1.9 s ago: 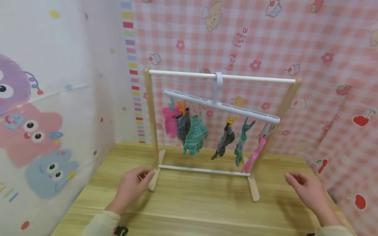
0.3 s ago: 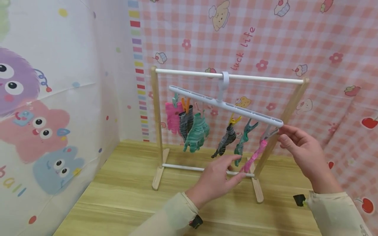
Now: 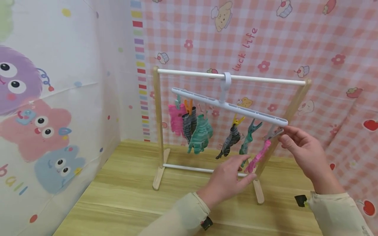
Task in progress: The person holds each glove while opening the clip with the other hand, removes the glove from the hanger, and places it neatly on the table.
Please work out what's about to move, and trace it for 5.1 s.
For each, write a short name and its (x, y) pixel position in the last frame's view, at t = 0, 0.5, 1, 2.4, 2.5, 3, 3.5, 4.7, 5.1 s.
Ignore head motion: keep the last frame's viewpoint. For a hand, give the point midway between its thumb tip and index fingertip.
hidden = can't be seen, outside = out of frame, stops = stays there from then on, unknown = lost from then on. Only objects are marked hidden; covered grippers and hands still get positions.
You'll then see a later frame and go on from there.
pink knit glove: (259, 157) (261, 156) (259, 160) (264, 166) (264, 166) (262, 167) (260, 170) (229, 185) (214, 188)
gray clothespin: (273, 133) (271, 137) (269, 141) (271, 142) (271, 142) (271, 143) (270, 144) (275, 141) (275, 142)
left hand: (249, 162) (253, 158) (251, 158) (252, 160) (252, 160) (251, 161) (249, 162) (223, 175) (210, 177)
right hand: (275, 132) (272, 134) (268, 137) (265, 137) (265, 137) (265, 137) (264, 137) (271, 139) (272, 138)

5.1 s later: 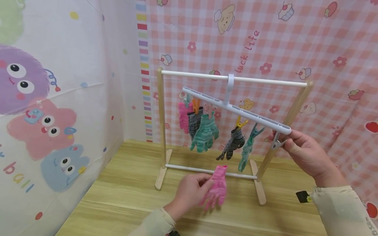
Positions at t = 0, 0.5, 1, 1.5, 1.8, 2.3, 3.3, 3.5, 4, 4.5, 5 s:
pink knit glove: (217, 188) (197, 189) (185, 192) (177, 195) (177, 193) (179, 190) (175, 186) stops
gray clothespin: (278, 142) (280, 143) (276, 142) (276, 141) (274, 144) (269, 145) stops
left hand: (213, 177) (193, 177) (181, 180) (172, 179) (172, 177) (172, 175) (180, 172) (187, 172) (207, 172) (228, 168) (235, 160)
right hand: (275, 139) (274, 139) (273, 140) (270, 138) (272, 142) (260, 155) (257, 155) (260, 151) (265, 136) (264, 125) (259, 124)

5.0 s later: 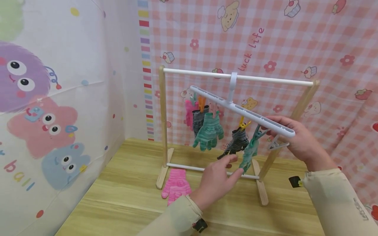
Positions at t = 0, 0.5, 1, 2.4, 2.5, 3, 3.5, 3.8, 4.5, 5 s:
green knit glove: (249, 155) (250, 154) (250, 156) (252, 159) (251, 159) (249, 162) (243, 169) (242, 171) (237, 181) (232, 186)
teal clothespin: (258, 133) (257, 135) (255, 136) (256, 135) (256, 135) (256, 137) (258, 136) (258, 136) (265, 133) (268, 131)
left hand: (238, 161) (241, 157) (240, 157) (242, 156) (242, 156) (242, 158) (238, 166) (236, 167) (232, 173) (229, 176)
right hand: (262, 124) (257, 128) (252, 130) (250, 133) (249, 133) (249, 133) (251, 132) (251, 132) (262, 134) (263, 136)

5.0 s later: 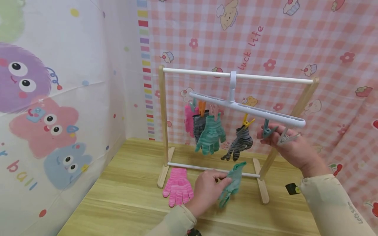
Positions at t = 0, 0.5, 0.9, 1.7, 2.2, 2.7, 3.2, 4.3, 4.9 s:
green knit glove: (232, 184) (221, 188) (212, 191) (213, 192) (212, 194) (214, 199) stops
left hand: (229, 175) (215, 176) (205, 175) (204, 177) (201, 179) (206, 178) (210, 177) (224, 159) (231, 142)
right hand: (262, 134) (256, 146) (255, 155) (254, 161) (253, 162) (254, 162) (254, 161) (259, 134) (253, 119)

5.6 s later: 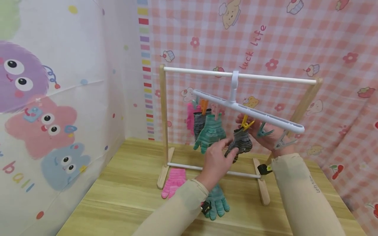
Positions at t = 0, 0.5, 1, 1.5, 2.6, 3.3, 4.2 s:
dark gray striped glove: (240, 142) (239, 150) (239, 151) (238, 151) (235, 161) (238, 185) (251, 198)
left hand: (233, 142) (229, 148) (229, 148) (230, 145) (227, 153) (234, 170) (238, 182)
right hand: (245, 120) (235, 126) (237, 124) (237, 124) (238, 122) (240, 131) (242, 136)

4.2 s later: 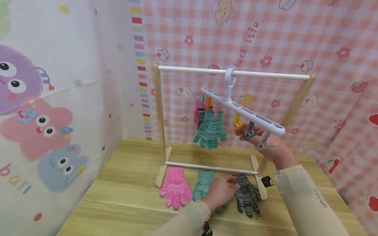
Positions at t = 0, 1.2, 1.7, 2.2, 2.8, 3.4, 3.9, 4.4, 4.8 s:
green knit glove: (211, 130) (211, 130) (211, 130) (205, 130) (212, 140) (211, 145) (211, 149) (203, 167) (187, 176)
pale plastic clip hanger: (229, 104) (228, 104) (228, 104) (228, 104) (225, 104) (229, 105) (234, 106) (238, 107) (237, 106)
pink clothespin: (216, 109) (216, 109) (216, 109) (210, 108) (210, 114) (210, 118) (213, 119) (214, 120) (216, 119)
left hand: (235, 178) (191, 159) (187, 149) (197, 130) (207, 136) (207, 141) (208, 144) (201, 159) (187, 166)
right hand: (237, 134) (230, 134) (222, 118) (215, 113) (209, 112) (210, 118) (209, 113) (212, 115) (213, 115)

